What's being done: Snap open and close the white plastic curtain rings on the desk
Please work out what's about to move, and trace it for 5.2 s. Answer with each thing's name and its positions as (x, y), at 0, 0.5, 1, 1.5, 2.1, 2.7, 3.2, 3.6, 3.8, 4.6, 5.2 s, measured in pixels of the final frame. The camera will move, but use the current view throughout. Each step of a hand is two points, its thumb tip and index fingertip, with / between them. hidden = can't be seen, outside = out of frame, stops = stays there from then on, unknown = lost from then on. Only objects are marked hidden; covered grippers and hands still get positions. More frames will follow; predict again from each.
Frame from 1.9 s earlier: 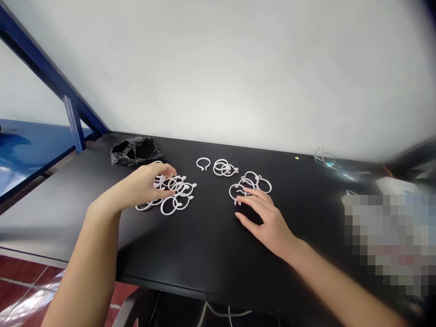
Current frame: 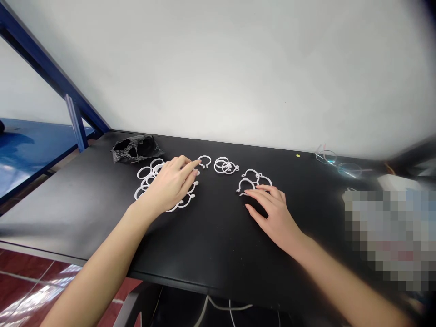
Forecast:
white curtain ring: (246, 186) (253, 209) (247, 219) (235, 213) hidden hidden hidden hidden hidden hidden hidden
white curtain ring: (264, 183) (264, 183) (264, 183) (264, 183) (264, 183) (265, 185) (258, 210) (238, 210) (240, 213) (234, 222) (216, 194)
left hand: (195, 173)/(201, 165) (205, 181)/(205, 174) (251, 239)/(258, 213) (237, 206)/(242, 207) (239, 242)/(231, 241) (201, 178)/(194, 184) (227, 202)/(230, 188) (239, 223)/(243, 201) (243, 222)/(247, 211) (247, 234)/(251, 221) (223, 199)/(230, 187)
right hand: (250, 203)/(243, 195) (253, 209)/(245, 199) (240, 218)/(247, 215) (247, 216)/(245, 209) (238, 245)/(243, 254) (262, 196)/(260, 192) (259, 208)/(260, 204) (244, 215)/(242, 204) (240, 216)/(235, 212) (248, 218)/(243, 219) (250, 206)/(245, 191)

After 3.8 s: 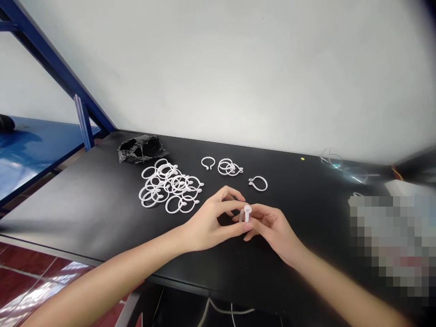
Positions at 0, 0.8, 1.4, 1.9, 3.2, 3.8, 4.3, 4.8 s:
white curtain ring: (246, 215) (240, 224) (222, 196) hidden hidden hidden hidden hidden
white curtain ring: (260, 183) (260, 183) (260, 183) (259, 199) (239, 224) (198, 190) (200, 190) (202, 190)
white curtain ring: (208, 163) (208, 163) (208, 163) (208, 163) (208, 163) (208, 163) (220, 163) (233, 181)
left hand: (249, 225)/(253, 213) (253, 237)/(256, 224) (228, 201)/(235, 188) (194, 178)/(194, 177) (250, 235)/(255, 225) (202, 189)/(210, 181) (232, 187)/(235, 170) (231, 190)/(239, 191)
right hand: (245, 218)/(240, 214) (253, 220)/(248, 221) (255, 209)/(250, 193) (255, 206)/(254, 210) (250, 223)/(247, 225) (262, 210)/(255, 206) (268, 206)/(259, 205) (265, 197)/(265, 195)

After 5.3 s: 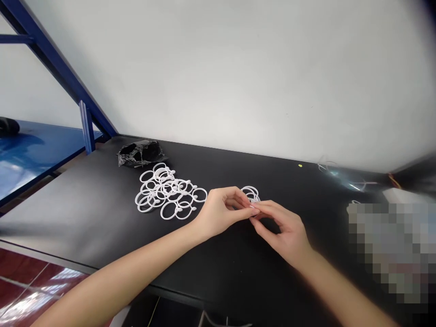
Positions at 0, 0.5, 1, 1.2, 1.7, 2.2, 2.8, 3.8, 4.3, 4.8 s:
white curtain ring: (249, 206) hidden hidden hidden hidden (190, 178) stops
white curtain ring: (250, 192) (250, 192) (250, 192) (250, 192) (250, 192) (248, 199) (248, 206) (249, 202) (239, 197) (238, 199)
white curtain ring: (247, 199) (247, 199) (247, 199) (247, 199) (247, 199) (247, 199) hidden (245, 208) (250, 208) (247, 214)
left hand: (261, 214)/(252, 208) (260, 221)/(260, 213) (262, 224)/(246, 227) (261, 222)/(242, 222) (207, 180)/(199, 189) (240, 206)/(245, 203) (251, 209)/(251, 208) (250, 197)/(247, 204) (247, 197)/(242, 199) (246, 199)/(243, 198)
right hand: (256, 219)/(250, 208) (252, 228)/(250, 223) (254, 229)/(252, 232) (253, 226)/(251, 224) (257, 206)/(253, 205) (256, 206)/(252, 207) (256, 207)/(254, 206) (254, 209)/(253, 204) (260, 205)/(258, 199) unknown

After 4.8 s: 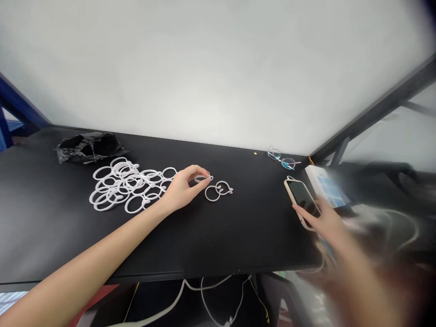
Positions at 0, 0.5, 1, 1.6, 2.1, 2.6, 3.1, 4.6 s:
left hand: (211, 179)/(208, 179) (213, 181)/(209, 181) (215, 182)/(210, 181) (214, 181)/(210, 180) (214, 181)/(209, 180) (213, 181)/(208, 180) (213, 181)/(209, 180) (209, 177)/(205, 171)

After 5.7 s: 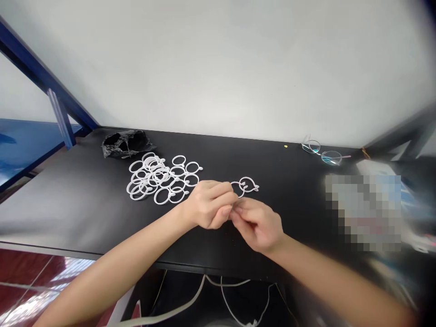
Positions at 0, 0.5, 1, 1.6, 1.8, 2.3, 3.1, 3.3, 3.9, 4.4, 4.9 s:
white curtain ring: (234, 206) (210, 177) (201, 174) (201, 174) (201, 174) (201, 174) (201, 174) hidden hidden hidden hidden
white curtain ring: (236, 189) (240, 190) (233, 191) hidden hidden hidden (217, 232) (220, 233) (220, 190) hidden hidden
white curtain ring: (247, 184) (247, 184) (247, 184) (247, 184) (239, 189) (236, 187) (224, 176) (221, 172) hidden hidden hidden
pile of white curtain rings: (159, 178) (159, 178) (159, 178) (159, 178) (159, 178) (159, 178) (159, 178) (159, 178) (159, 178) (164, 177) (210, 171)
left hand: (230, 206)/(232, 206) (215, 171)/(213, 170) (243, 195)/(234, 190) (234, 187)/(226, 195) (231, 183)/(222, 185) (242, 191)/(236, 182) (235, 200)/(237, 199) (225, 172)/(220, 177) (169, 170)/(173, 166) (164, 168)/(166, 154) (220, 174)/(220, 159)

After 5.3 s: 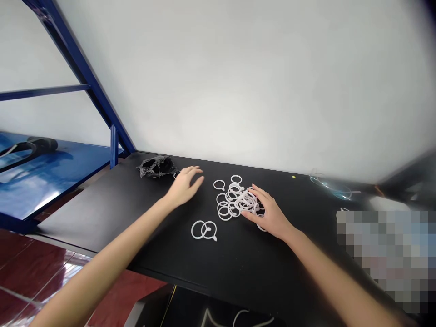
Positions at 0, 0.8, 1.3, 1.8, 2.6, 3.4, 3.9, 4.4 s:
small bunch of white curtain rings: hidden hidden hidden hidden (218, 201) (216, 208) stops
left hand: (205, 179)/(206, 175) (223, 235)/(225, 190) (228, 213)/(230, 190) (227, 196)/(228, 197) (222, 191)/(227, 194) (229, 193)/(230, 189) (230, 198)/(231, 192) (228, 196)/(227, 198)
right hand: (243, 212)/(247, 191) (234, 218)/(237, 185) (240, 207)/(240, 193) (243, 198)/(242, 193) (253, 190)/(254, 186) (235, 184)/(238, 184) (231, 192)/(231, 190) (236, 195)/(237, 192)

